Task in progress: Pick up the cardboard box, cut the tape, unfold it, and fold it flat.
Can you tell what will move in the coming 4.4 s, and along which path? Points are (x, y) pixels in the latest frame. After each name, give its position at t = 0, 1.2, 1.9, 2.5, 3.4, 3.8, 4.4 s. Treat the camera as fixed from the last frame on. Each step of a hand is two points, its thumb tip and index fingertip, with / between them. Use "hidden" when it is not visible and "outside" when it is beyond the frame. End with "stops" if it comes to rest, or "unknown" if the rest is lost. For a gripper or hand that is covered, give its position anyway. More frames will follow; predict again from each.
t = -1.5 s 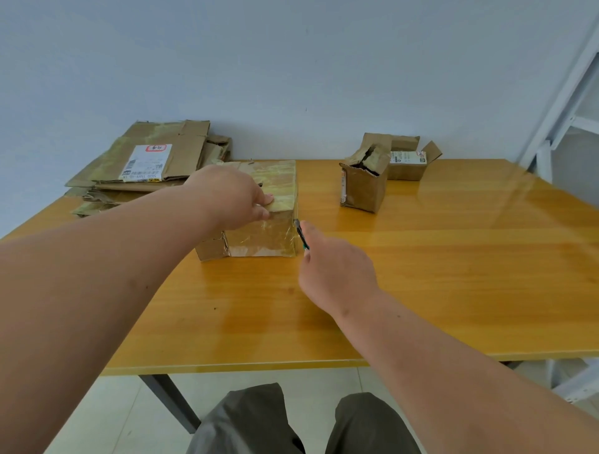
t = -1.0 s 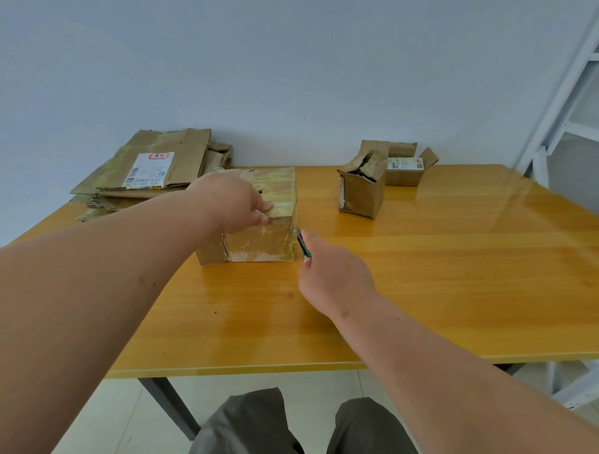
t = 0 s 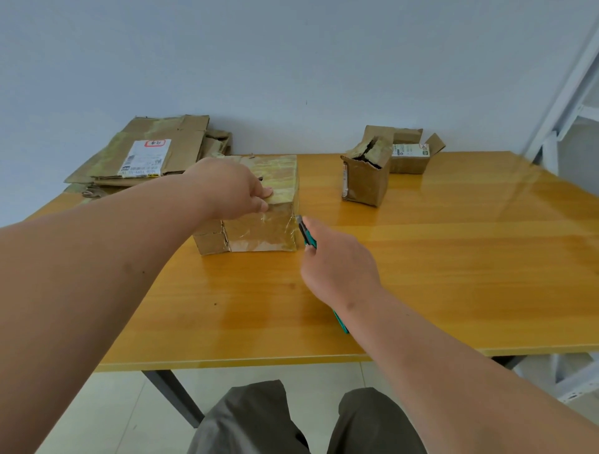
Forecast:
teal utility knife: (310, 239) (310, 249) (334, 316) stops
right hand: (311, 241)/(301, 207) (314, 255)/(300, 224) (310, 250)/(300, 218) (310, 267)/(299, 268) (310, 250)/(304, 246) (310, 249)/(304, 246) (311, 252)/(307, 256)

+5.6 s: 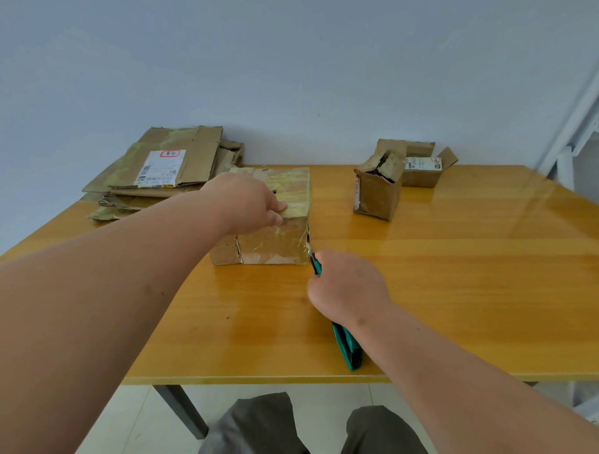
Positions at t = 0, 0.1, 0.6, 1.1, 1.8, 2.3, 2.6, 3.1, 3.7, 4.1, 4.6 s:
larger taped cardboard box: (283, 217) (283, 216) (283, 218) (283, 217) (284, 217) (283, 217) (285, 217) (289, 209) (328, 216) stops
teal utility knife: (341, 332) (340, 332) (338, 331) (345, 340) (343, 327) (352, 332) (369, 322) (370, 302) (392, 248) (421, 303) (421, 303)
left hand: (284, 213)/(285, 200) (284, 212)/(285, 200) (285, 213)/(286, 200) (284, 213)/(285, 201) (285, 213)/(287, 199) (284, 214)/(284, 200) (285, 211)/(286, 199) (310, 213)/(279, 211) (297, 222)/(318, 204) (295, 235)/(312, 204) (306, 258)/(305, 214)
right hand: (319, 275)/(319, 280) (319, 272)/(317, 275) (323, 280)/(315, 283) (323, 286)/(317, 293) (324, 278)/(320, 280) (323, 279)/(318, 284) (346, 283)/(340, 285) (340, 271)/(332, 268) (391, 257)/(382, 232) (365, 234)/(377, 212) (368, 225)/(375, 211)

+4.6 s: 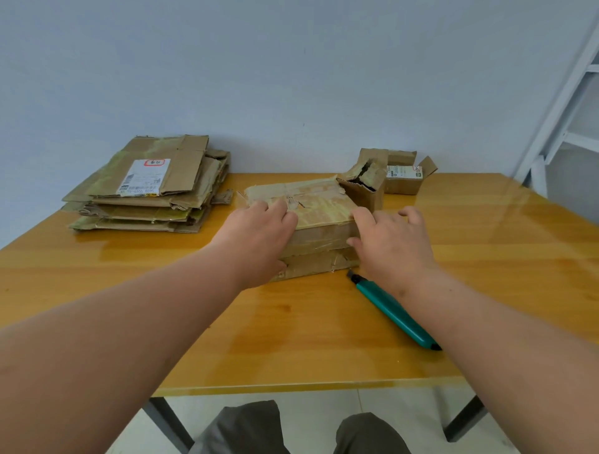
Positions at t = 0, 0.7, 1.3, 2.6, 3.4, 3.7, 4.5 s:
larger taped cardboard box: (309, 225) (310, 227) (313, 228) (305, 224) (295, 231) (286, 232) (291, 260)
teal utility knife: (393, 310) (393, 310) (393, 310) (393, 310) (393, 310) (393, 310) (444, 285)
left hand: (289, 266)/(287, 222) (295, 255)/(291, 217) (304, 254)/(291, 217) (305, 247)/(284, 210) (236, 257)/(279, 198) (207, 250)/(264, 200) (272, 289)/(279, 277)
right hand: (349, 233)/(356, 219) (340, 245)/(355, 217) (326, 254)/(349, 223) (327, 237)/(360, 191) (347, 228)/(345, 229) (333, 239)/(332, 247) (415, 272)/(399, 247)

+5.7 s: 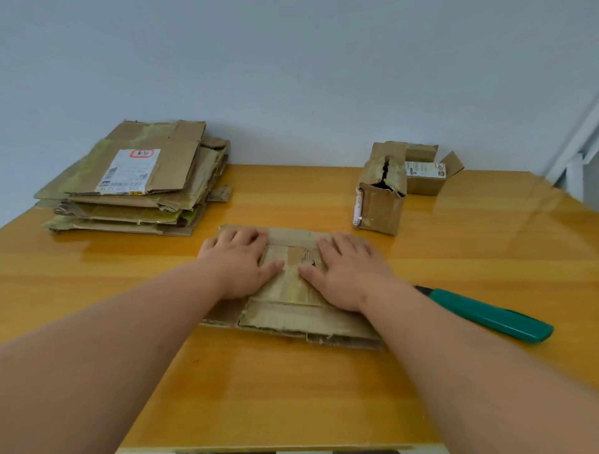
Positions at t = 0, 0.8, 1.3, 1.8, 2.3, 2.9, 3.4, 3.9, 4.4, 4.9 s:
larger taped cardboard box: (292, 285) (286, 284) (284, 284) (292, 265) (279, 271) (281, 218) (284, 293) (283, 292) (286, 290) (288, 296)
left hand: (286, 259)/(268, 226) (286, 283)/(267, 245) (272, 340)/(273, 294) (270, 274)/(247, 260) (235, 233)/(224, 223) (226, 224)/(212, 155) (279, 311)/(260, 275) (271, 282)/(260, 257) (270, 293)/(250, 244) (265, 293)/(244, 254)
right hand: (299, 259)/(316, 235) (292, 283)/(305, 255) (307, 305)/(316, 282) (328, 273)/(319, 259) (333, 299)/(323, 259) (348, 253)/(347, 236) (295, 319)/(303, 273) (297, 284)/(306, 265) (301, 273)/(327, 249) (341, 274)/(352, 275)

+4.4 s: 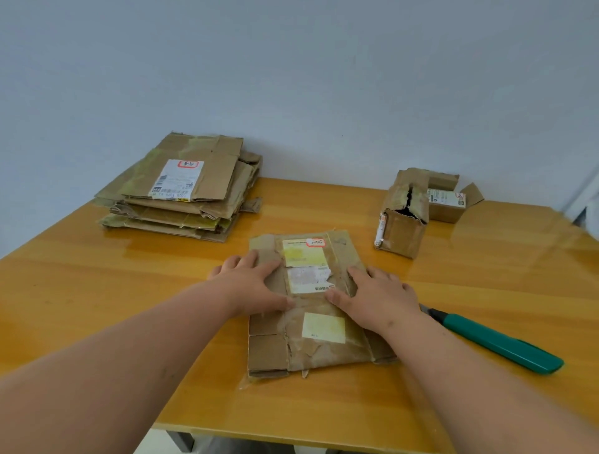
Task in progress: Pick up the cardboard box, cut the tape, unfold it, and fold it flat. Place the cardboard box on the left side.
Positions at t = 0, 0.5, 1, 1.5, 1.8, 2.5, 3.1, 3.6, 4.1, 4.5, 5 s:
larger taped cardboard box: (312, 301) (313, 306) (302, 286) (247, 230) (193, 179) (186, 171) (186, 159) stops
small narrow cardboard box with torn top: (402, 220) (402, 220) (402, 220) (402, 220) (402, 220) (402, 220) (402, 220) (402, 220) (401, 218) (383, 217) (335, 233)
left hand: (296, 302)/(279, 255) (291, 302)/(273, 264) (262, 289)/(245, 254) (192, 238)/(185, 201) (140, 171)/(118, 144) (153, 176)/(166, 170) (196, 168)/(195, 152) (318, 203)/(314, 174) (388, 220)/(370, 194) (411, 219)/(367, 184) (327, 217)/(286, 180)
right hand: (326, 287)/(349, 266) (362, 291)/(373, 294) (353, 263)/(362, 242) (305, 251)/(326, 208) (253, 180)/(251, 169) (200, 183)/(221, 172) (245, 189)/(243, 178) (383, 216)/(372, 202) (408, 236)/(418, 204) (393, 233)/(399, 210) (377, 252)/(386, 217)

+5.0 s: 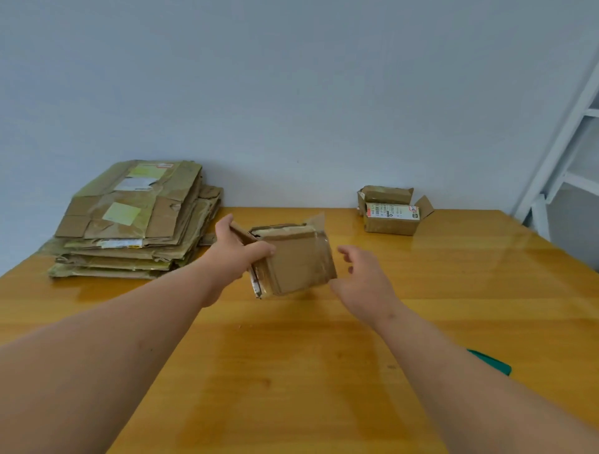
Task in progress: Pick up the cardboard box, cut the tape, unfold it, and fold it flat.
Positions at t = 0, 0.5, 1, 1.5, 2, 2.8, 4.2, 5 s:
teal utility knife: (487, 360) (487, 360) (487, 360) (404, 340) (371, 317) (344, 306) (345, 317) (349, 314)
small narrow cardboard box with torn top: (290, 260) (276, 297) (285, 300) (282, 298) (286, 291) (283, 297) stops
left hand: (275, 247)/(235, 213) (245, 267)/(227, 232) (291, 298)/(289, 270) (299, 306)/(286, 278) (299, 299)/(299, 261) (301, 297)/(308, 269) stops
right hand: (329, 277)/(335, 240) (295, 300)/(306, 267) (386, 310)/(376, 295) (410, 345)/(409, 323) (378, 317)/(370, 322) (340, 298)/(339, 309) (340, 311)/(344, 322) (342, 306)/(348, 317)

